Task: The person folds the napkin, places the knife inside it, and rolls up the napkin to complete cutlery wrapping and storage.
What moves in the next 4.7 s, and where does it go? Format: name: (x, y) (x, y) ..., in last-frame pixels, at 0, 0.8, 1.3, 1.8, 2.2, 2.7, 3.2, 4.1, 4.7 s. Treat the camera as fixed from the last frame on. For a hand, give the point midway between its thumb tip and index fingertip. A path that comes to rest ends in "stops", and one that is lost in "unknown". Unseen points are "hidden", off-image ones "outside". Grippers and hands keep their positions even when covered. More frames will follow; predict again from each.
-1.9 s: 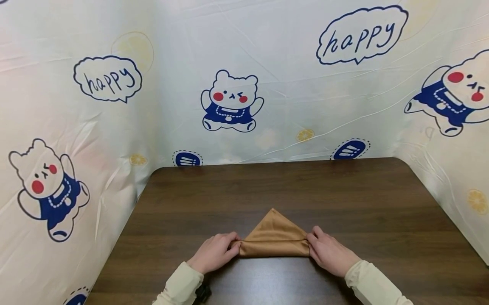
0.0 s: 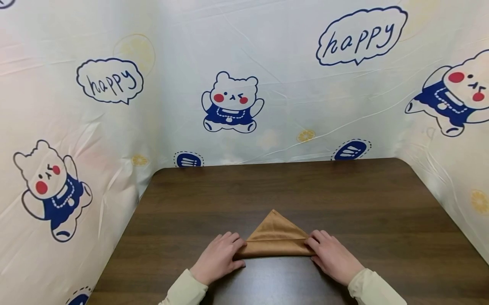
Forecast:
left hand: (238, 257) (236, 250) (234, 250) (234, 249) (233, 246) (235, 246) (239, 257) (237, 251) (235, 248)

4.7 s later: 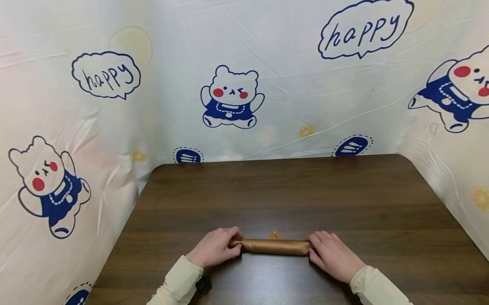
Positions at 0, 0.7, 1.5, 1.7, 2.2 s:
brown satin napkin: (275, 246) (273, 243) (277, 242) (277, 240) (279, 224)
left hand: (234, 245) (234, 238) (244, 246) (245, 242) (249, 225)
right hand: (301, 249) (299, 238) (294, 245) (294, 242) (295, 227)

